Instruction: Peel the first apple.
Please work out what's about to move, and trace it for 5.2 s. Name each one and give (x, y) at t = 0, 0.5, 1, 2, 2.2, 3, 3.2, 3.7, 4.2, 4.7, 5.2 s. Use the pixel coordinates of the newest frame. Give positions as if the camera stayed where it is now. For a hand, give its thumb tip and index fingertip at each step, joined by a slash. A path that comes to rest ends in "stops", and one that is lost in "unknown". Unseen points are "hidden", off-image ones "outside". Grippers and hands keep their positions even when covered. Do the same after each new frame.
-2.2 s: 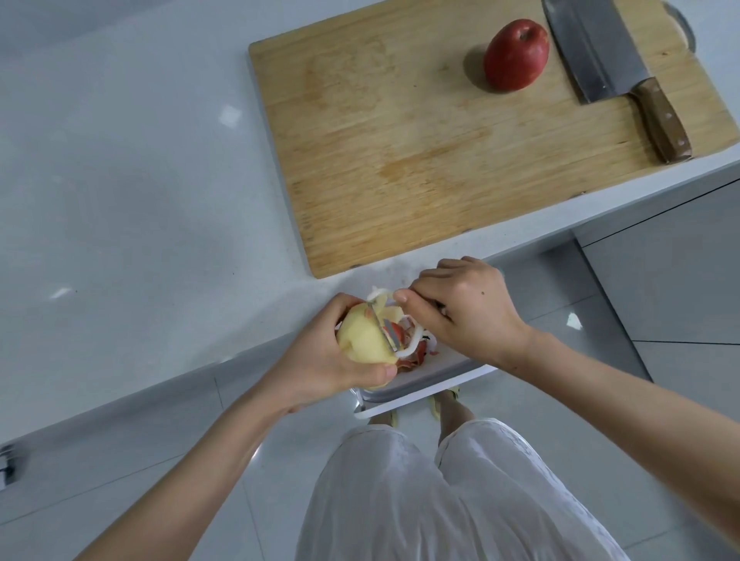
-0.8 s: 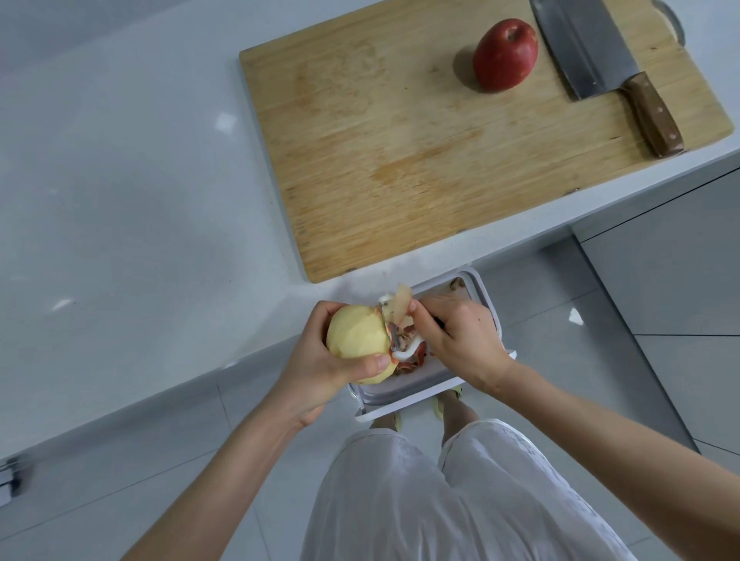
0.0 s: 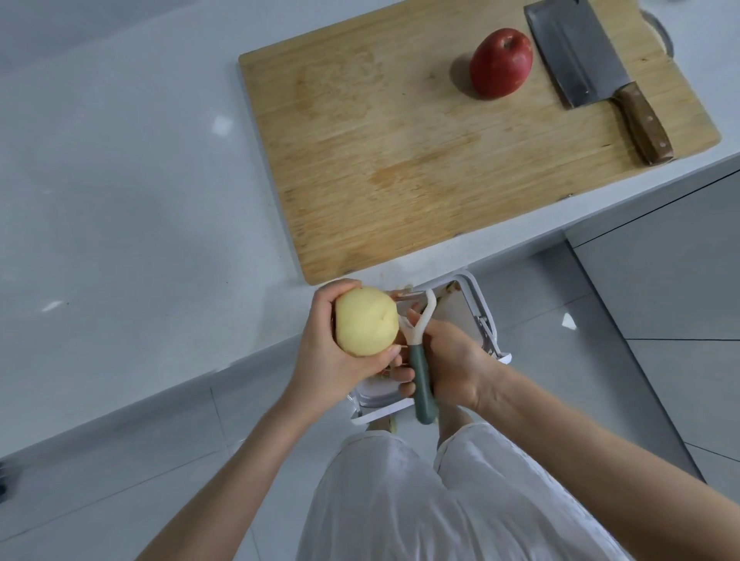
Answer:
peeled yellow apple: (365, 322) (355, 325) (360, 339) (359, 359) (356, 352) (364, 336) (366, 341) (365, 354) (369, 346) (361, 332) (355, 325)
white peeler with green handle: (416, 346) (420, 337) (410, 327) (408, 329) (408, 328) (415, 355) (418, 356) (421, 328) (412, 318) stops
left hand: (400, 353)/(361, 287) (384, 349)/(363, 295) (390, 376)/(369, 314) (388, 383)/(368, 336) (382, 380)/(364, 330) (389, 345)/(357, 306) (387, 351)/(361, 301) (386, 385)/(377, 320) (397, 391)/(372, 319) (392, 370)/(357, 302) (393, 353)/(343, 288)
right hand: (404, 313)/(393, 343) (407, 302)/(402, 340) (392, 291)/(411, 312) (397, 298)/(411, 319) (395, 295)/(406, 313) (400, 324)/(391, 343) (406, 327)/(393, 347) (404, 303)/(424, 342) (394, 288)/(421, 314) (403, 288)/(417, 324) (402, 290)/(429, 329)

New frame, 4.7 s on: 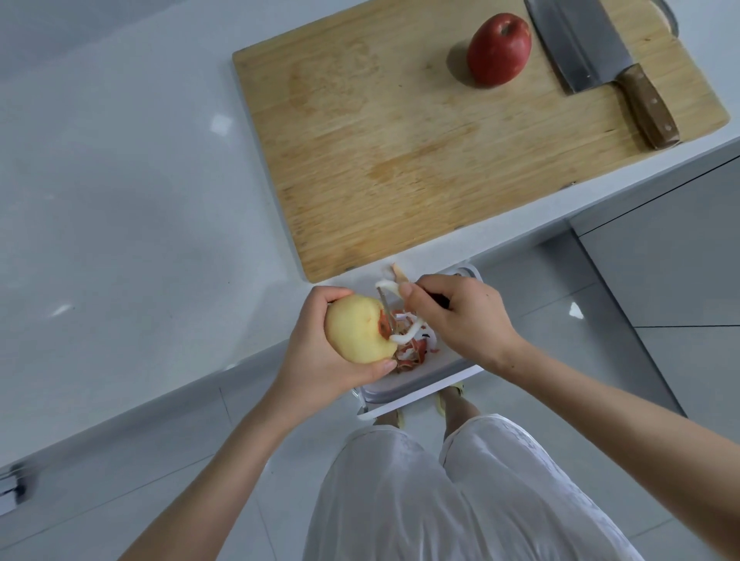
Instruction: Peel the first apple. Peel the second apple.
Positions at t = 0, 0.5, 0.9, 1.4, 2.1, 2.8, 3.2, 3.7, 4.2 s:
peeled yellow apple: (361, 330) (355, 323) (344, 309) (352, 323) (332, 311) (345, 219) (342, 144) (359, 147) (359, 147)
white peeler with green handle: (416, 307) (416, 310) (424, 310) (412, 305) (422, 317) (428, 239) (457, 161) (530, 96) (559, 115)
left hand: (395, 367)/(358, 299) (396, 349)/(343, 286) (388, 348)/(345, 279) (391, 355)/(353, 290) (330, 285)/(331, 294) (355, 180)/(347, 219) (364, 172)/(355, 134) (462, 89)/(425, 51) (527, 71)/(495, 21)
right hand: (404, 283)/(418, 319) (403, 285)/(431, 324) (416, 284)/(434, 317) (398, 280)/(441, 315) (424, 287)/(404, 256) (421, 214)/(448, 253) (461, 128)/(459, 177) (541, 72)/(514, 102) (560, 88)/(539, 103)

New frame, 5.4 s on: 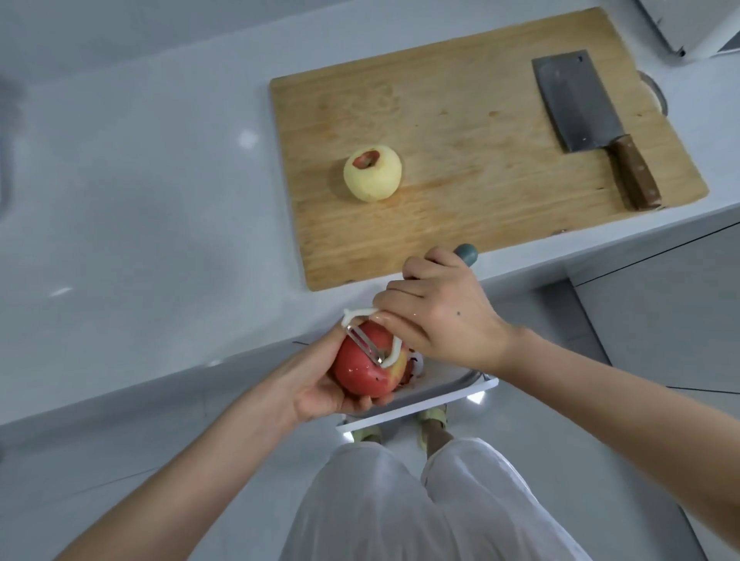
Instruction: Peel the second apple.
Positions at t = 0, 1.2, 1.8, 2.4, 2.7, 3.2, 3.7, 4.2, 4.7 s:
red apple: (370, 360) (363, 342) (367, 351) (367, 348) (362, 346) (358, 358) (349, 332) (354, 341) (343, 339)
white peeler with green handle: (392, 320) (409, 358) (408, 316) (399, 314) (402, 316) (409, 335) (424, 346) (393, 332) (419, 322)
left hand: (370, 317)/(394, 357) (377, 363)/(363, 311) (374, 321)/(382, 332) (364, 324)/(388, 330) (366, 332)/(383, 324) (353, 353)/(368, 335) (347, 339)/(357, 309) (341, 303)/(368, 319) (330, 311)/(359, 318)
right hand: (373, 297)/(386, 303) (399, 338)/(394, 354) (398, 290)/(425, 322) (377, 278)/(390, 302) (385, 291)/(421, 316) (396, 318)/(430, 344) (406, 316)/(402, 353) (381, 299)/(401, 318) (405, 299)/(419, 340)

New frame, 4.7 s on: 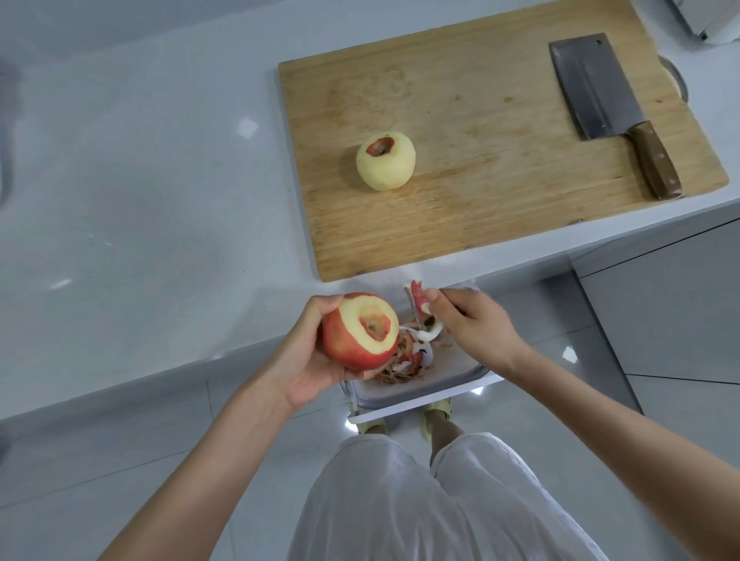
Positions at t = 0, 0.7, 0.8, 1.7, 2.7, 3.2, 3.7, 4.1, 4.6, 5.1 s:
red apple: (360, 331) (362, 336) (359, 333) (368, 344) (366, 338) (369, 345) (371, 337) (362, 331) (366, 344) (368, 351)
white peeler with green handle: (436, 313) (431, 368) (429, 367) (409, 336) (434, 335) (412, 334) (443, 349) (429, 326) (420, 334) (424, 334)
left hand: (348, 301)/(375, 309) (368, 334)/(357, 319) (365, 330)/(362, 317) (375, 328)/(381, 331) (374, 329)/(378, 325) (381, 324)/(389, 339) (383, 336)/(380, 327) (375, 319)/(383, 327) (377, 331)/(389, 343) (377, 340)/(406, 359)
right hand: (422, 289)/(436, 331) (424, 352)/(409, 365) (419, 351)/(405, 367) (401, 304)/(407, 322) (419, 311)/(447, 346) (402, 304)/(409, 319) (427, 316)/(420, 363) (425, 298)/(421, 330) (403, 305)/(408, 313) (409, 303)/(413, 318)

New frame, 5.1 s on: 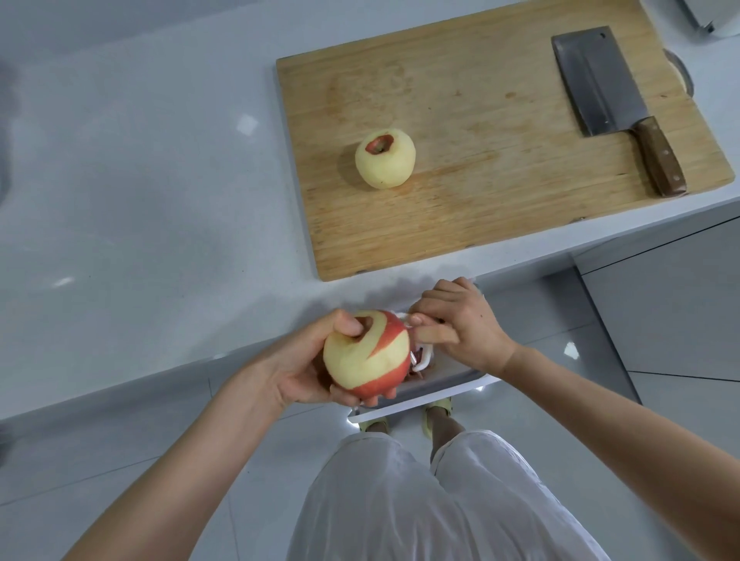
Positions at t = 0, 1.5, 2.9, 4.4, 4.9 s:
red apple: (367, 353) (360, 344) (369, 352) (367, 347) (362, 326)
white peeler with green handle: (424, 334) (418, 329) (429, 330) (432, 331) (442, 357)
left hand: (376, 343)/(406, 360) (371, 331)/(379, 333) (388, 344)/(390, 337) (383, 350)/(386, 338) (375, 316)/(363, 313)
right hand: (408, 303)/(413, 318) (404, 304)/(416, 315) (421, 302)/(424, 320) (421, 306)/(422, 314) (424, 313)/(427, 373)

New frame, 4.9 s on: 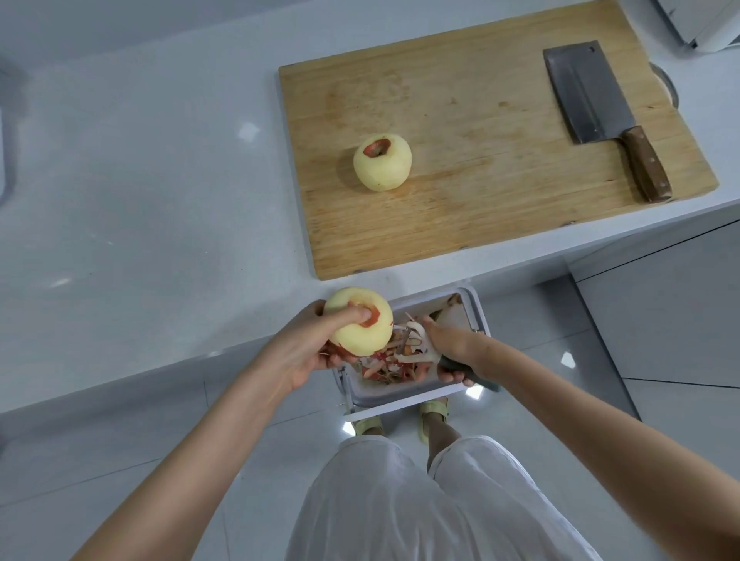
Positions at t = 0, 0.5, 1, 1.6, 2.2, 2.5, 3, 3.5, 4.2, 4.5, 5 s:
red apple: (357, 323) (357, 321) (361, 324) (366, 324) (371, 323) (353, 310) (362, 319) (371, 332) (352, 322) stops
white peeler with green handle: (436, 355) (411, 321) (425, 314) (410, 316) (422, 326) (425, 349) (402, 317) (413, 327) (427, 333) (412, 321) (420, 339)
left hand: (370, 312)/(359, 311) (371, 317)/(372, 314) (361, 317)/(375, 315) (369, 312)/(379, 322) (375, 329)/(387, 313) (360, 309)/(359, 301) (363, 307)/(381, 319) (374, 319)/(388, 340) (348, 310)/(374, 340) (352, 314)/(379, 340) (341, 311)/(374, 345)
right hand: (418, 312)/(421, 372) (403, 295)/(405, 302) (420, 291)/(414, 299) (405, 286)/(403, 294) (405, 297)/(410, 329) (415, 322)/(429, 349) (393, 294)/(392, 293) (410, 302)/(400, 299) (422, 308)/(414, 311) (408, 297)/(398, 295) (416, 317)/(408, 319)

